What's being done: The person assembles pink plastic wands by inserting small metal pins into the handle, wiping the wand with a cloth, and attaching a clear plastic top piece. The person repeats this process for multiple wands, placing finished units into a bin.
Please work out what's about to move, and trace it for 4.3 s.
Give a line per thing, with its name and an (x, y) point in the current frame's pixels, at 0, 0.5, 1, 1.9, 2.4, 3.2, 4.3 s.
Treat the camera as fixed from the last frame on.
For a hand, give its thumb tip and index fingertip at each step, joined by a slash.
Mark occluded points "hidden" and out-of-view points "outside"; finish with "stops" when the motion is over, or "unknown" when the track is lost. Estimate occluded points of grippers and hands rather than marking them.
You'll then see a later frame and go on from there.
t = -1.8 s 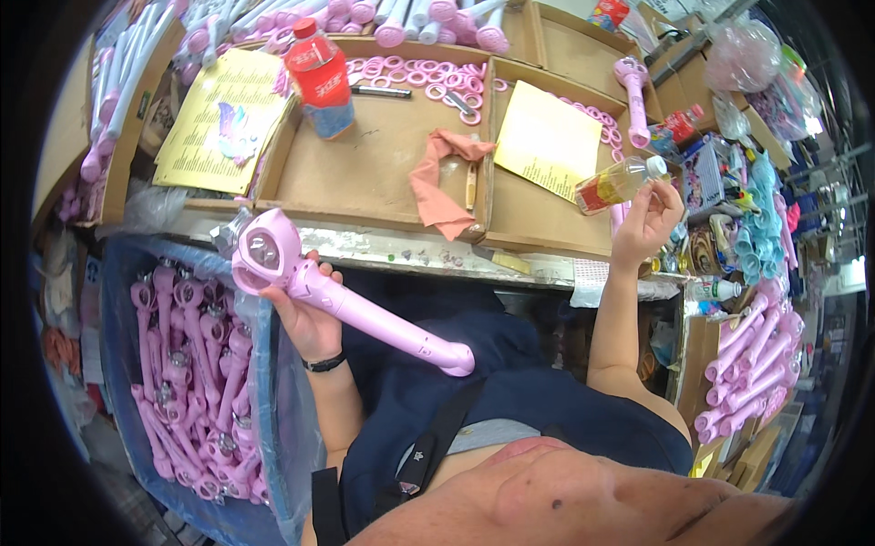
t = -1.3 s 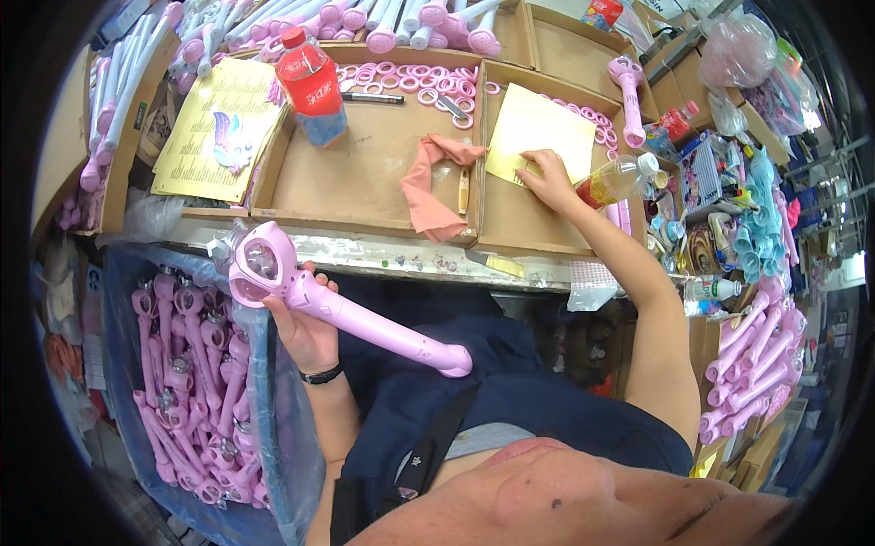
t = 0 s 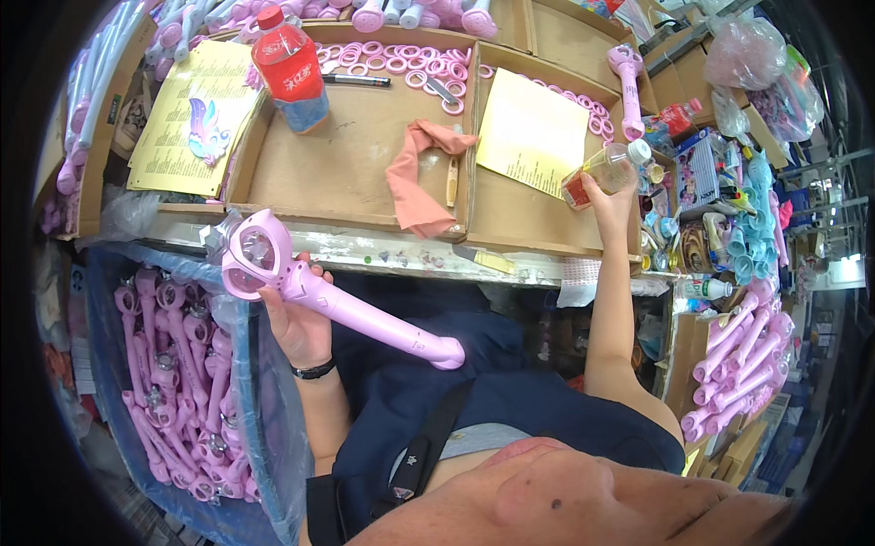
pink toy wand: (332, 302) (337, 304) (336, 308) (338, 306) (338, 304) (325, 307) (304, 326)
white-capped bottle of yellow drink: (603, 175) (609, 157) (544, 120) (536, 122) stops
left hand: (256, 292)/(282, 251) (259, 292)/(285, 251) (257, 296)/(283, 254) (259, 296)/(286, 256) (260, 294)/(290, 256) (260, 318)/(264, 260) (266, 387)/(245, 311)
right hand: (584, 177)/(622, 161) (587, 159)/(625, 140) (522, 145)/(558, 108) (542, 177)/(544, 162) (537, 182)/(540, 163) (620, 145)/(593, 161) (407, 267)/(407, 254)

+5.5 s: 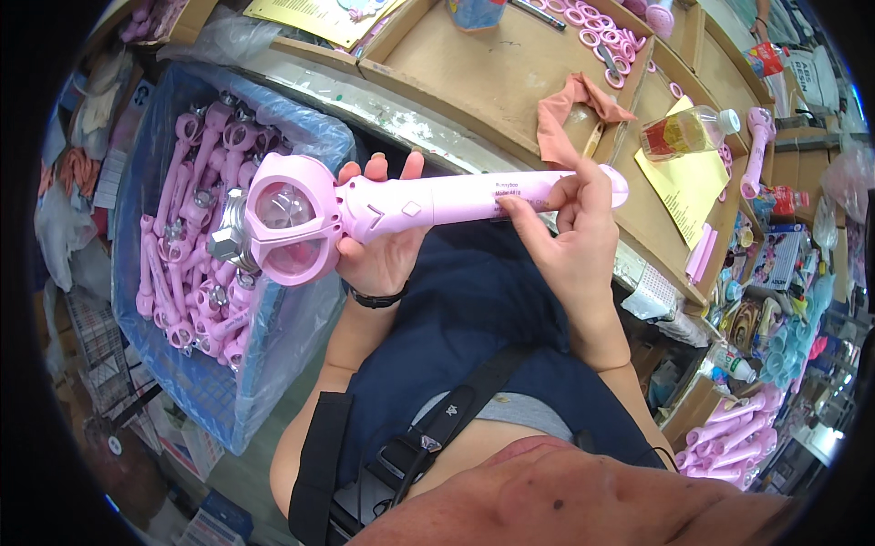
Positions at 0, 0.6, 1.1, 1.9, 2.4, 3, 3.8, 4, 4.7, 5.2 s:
pink toy wand: (417, 203) (436, 55) (439, 86) (603, 94) (751, 106) (755, 150) (734, 88) stops
pink toy wand: hidden hidden hidden hidden hidden (286, 234) (253, 248) (187, 247) (569, 149) (575, 136)
salmon-pink cloth: (562, 116) (562, 116) (562, 116) (562, 116) (562, 116) (562, 116) (567, 125) (566, 115) (650, 60) (516, 114)
clear printed label sticker: (520, 195) (501, 182) (479, 176) (601, 184) hidden hidden hidden hidden hidden hidden
left hand: (343, 259)/(349, 168) (403, 95)/(423, 49) (445, 81)/(554, 135) (545, 122)/(599, 137) (303, 214)/(317, 203) (266, 268)/(257, 257) (218, 312)/(209, 294) (198, 348)/(176, 332) (537, 247)/(536, 226) (524, 247)/(512, 198)
right hand: (518, 201)/(558, 162) (483, 185)/(509, 155) (471, 274)/(461, 242) (562, 273)/(547, 231) (742, 137)/(730, 136) (756, 187)/(751, 186) (552, 135)/(558, 116) (553, 172)/(553, 141) (640, 48)/(621, 37) (576, 104)/(561, 115)

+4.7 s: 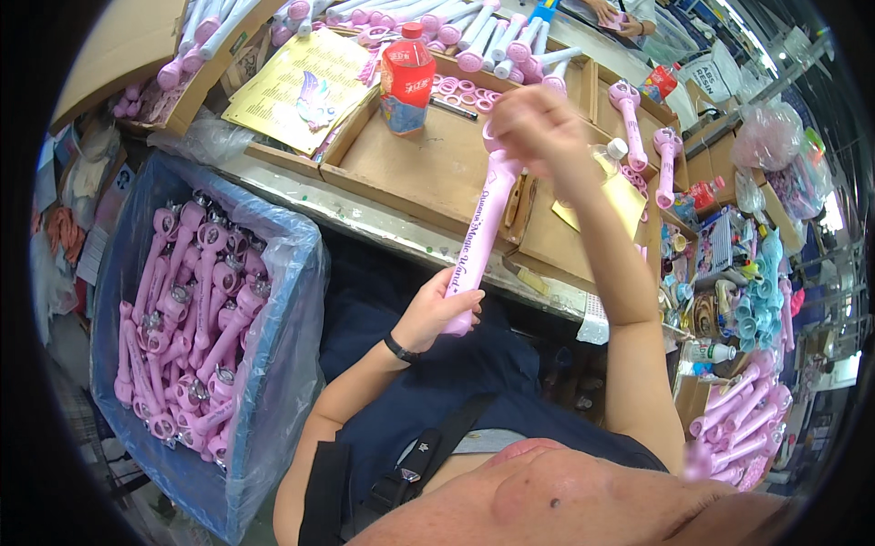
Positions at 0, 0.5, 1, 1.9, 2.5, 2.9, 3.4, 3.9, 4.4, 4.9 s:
pink toy wand: (489, 212) (492, 201) (496, 208) (331, 246) (336, 246) (333, 243) (401, 277) (408, 273) (419, 288) (423, 292)
salmon-pink cloth: (522, 123) (444, 192) (469, 176) (449, 280) (438, 332) (452, 298) (440, 182) (486, 223) (486, 187) (498, 219)
left hand: (481, 294)/(477, 281) (472, 301)/(454, 263) (469, 312)/(464, 280) (263, 244)/(293, 194) (250, 256)/(320, 180) (281, 213)/(350, 199) (428, 281)/(394, 239) (443, 276)/(403, 227) (436, 278)/(418, 225) (418, 251)/(417, 227)
right hand: (513, 117)/(501, 114) (487, 174)/(478, 187) (519, 144)/(494, 138) (435, 308)/(442, 283) (456, 289)/(439, 294) (466, 270)/(445, 280) (460, 189)/(452, 163) (459, 219)/(442, 204) (470, 176)/(441, 167) (452, 209)/(438, 199)

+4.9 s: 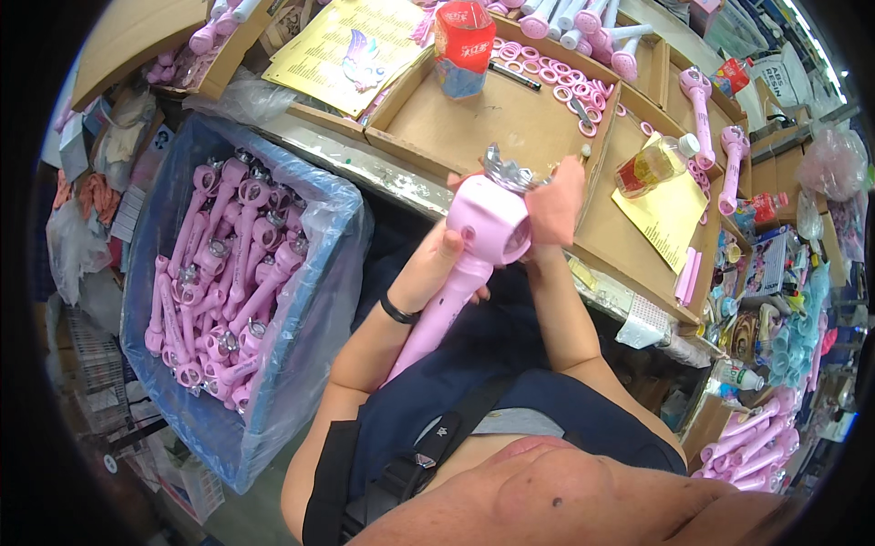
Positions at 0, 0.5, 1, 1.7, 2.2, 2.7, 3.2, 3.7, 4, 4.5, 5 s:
pink toy wand: (463, 277) (454, 264) (452, 255) (442, 258) (441, 251) (424, 242) (429, 268) (452, 273) (458, 276) stops
salmon-pink cloth: (554, 205) (506, 267) (502, 257) (506, 267) (526, 202) (561, 165) (541, 151) stops
blade with yellow taped handle: (581, 272) (581, 272) (581, 272) (581, 272) (581, 272) (581, 272) (590, 265) (599, 259) (554, 217) (562, 214) (569, 210)
left hand: (462, 236)/(466, 203) (468, 239)/(450, 200) (426, 218)/(470, 233) (411, 205)/(470, 226) (414, 193)/(474, 214) (395, 172)/(454, 194) (438, 195)/(500, 209) (468, 203)/(510, 214) stops
right hand: (505, 186)/(492, 173) (485, 208)/(502, 180) (477, 209)/(493, 184) (479, 201)/(500, 181) (480, 167)/(491, 140) (536, 137)/(541, 129) (564, 281)/(577, 259) (591, 267)/(596, 260) (548, 219)/(559, 219) (550, 217)/(562, 221) (557, 211)/(569, 217)

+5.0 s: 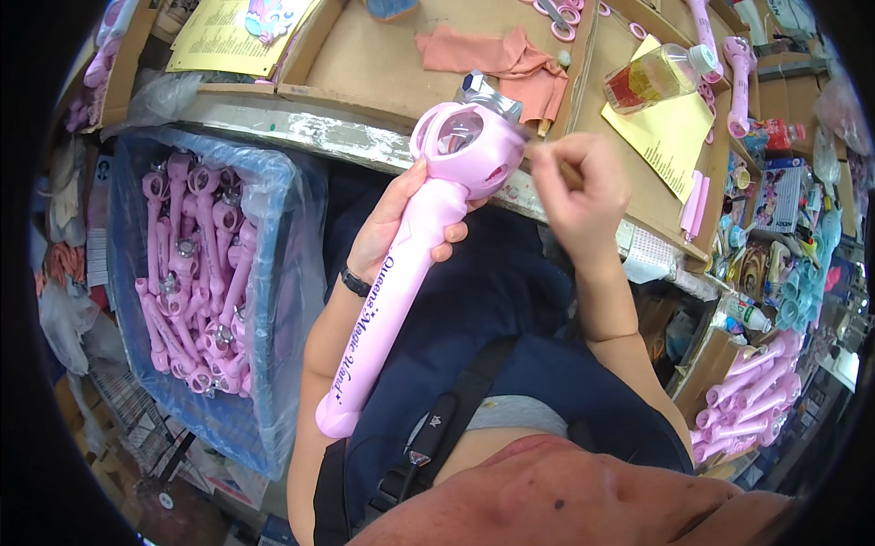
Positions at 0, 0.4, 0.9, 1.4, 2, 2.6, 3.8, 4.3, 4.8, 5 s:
pink toy wand: (417, 246) (415, 244) (405, 240) (302, 263) (273, 254) (275, 248) (357, 215) (375, 238) (383, 238) (382, 241)
salmon-pink cloth: (503, 64) (503, 64) (503, 64) (503, 64) (497, 67) (461, 57) stops
blade with yellow taped handle: (547, 154) (555, 152) (573, 126) (570, 204) (573, 206) (573, 206) (573, 206) hidden hidden hidden
thin metal tool: hidden hidden hidden (493, 136) (493, 136) hidden (411, 187) (437, 179) (450, 174) (449, 191)
left hand: (415, 158)/(468, 162) (415, 157)/(466, 161) (400, 195)/(431, 182) (260, 274)/(305, 183) (217, 265)/(253, 205) (208, 258)/(251, 197) (298, 163)/(370, 151) (329, 173)/(367, 159) (344, 174)/(371, 156) (340, 177)/(374, 162)
right hand: (531, 150)/(548, 156) (532, 147)/(549, 153) (563, 137)/(559, 129) (555, 206)/(562, 204) (491, 45)/(498, 35) (474, 142)/(497, 142) (424, 202)/(426, 185) (455, 185)/(457, 175) (459, 184)/(461, 177) (458, 195)/(457, 190)

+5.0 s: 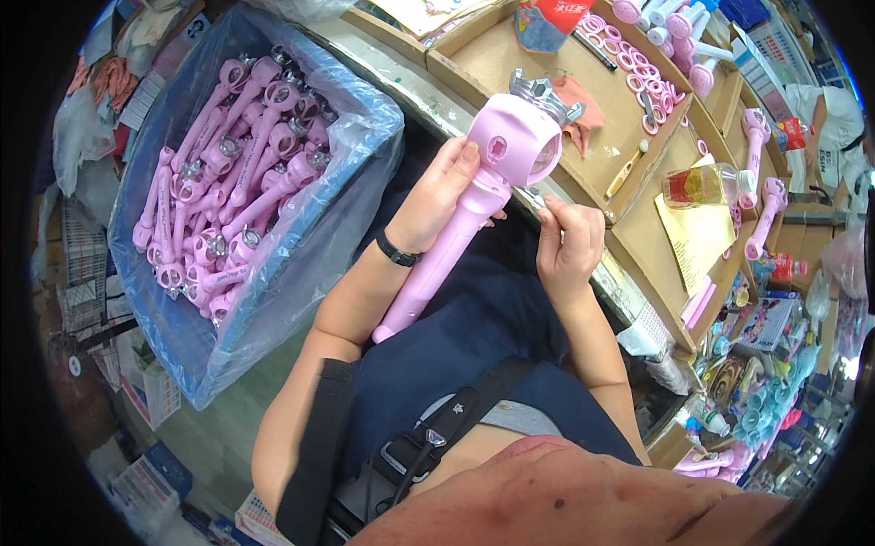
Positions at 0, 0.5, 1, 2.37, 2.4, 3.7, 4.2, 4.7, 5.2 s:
pink toy wand: (469, 214) (478, 209) (501, 160) (504, 168) (504, 169) (503, 178) (436, 140) (469, 143) (447, 149)
thin metal tool: (536, 202) (537, 200) (523, 193) hidden hidden hidden (549, 225) (507, 258) (503, 263)
left hand: (469, 144)/(490, 150) (497, 163)/(482, 125) (524, 181)/(470, 108) (531, 192)/(472, 116) (530, 192)/(473, 118) (528, 203)/(475, 120) (419, 96)/(417, 69) (484, 160)/(485, 127) (370, 119)/(458, 87)
right hand: (545, 207)/(549, 202) (554, 191)/(534, 208) (538, 200)/(532, 202) (540, 198)/(535, 204) (544, 194)/(533, 205) (526, 217)/(527, 213) (511, 228)/(521, 223) (463, 257)/(498, 249) (462, 270)/(497, 256)

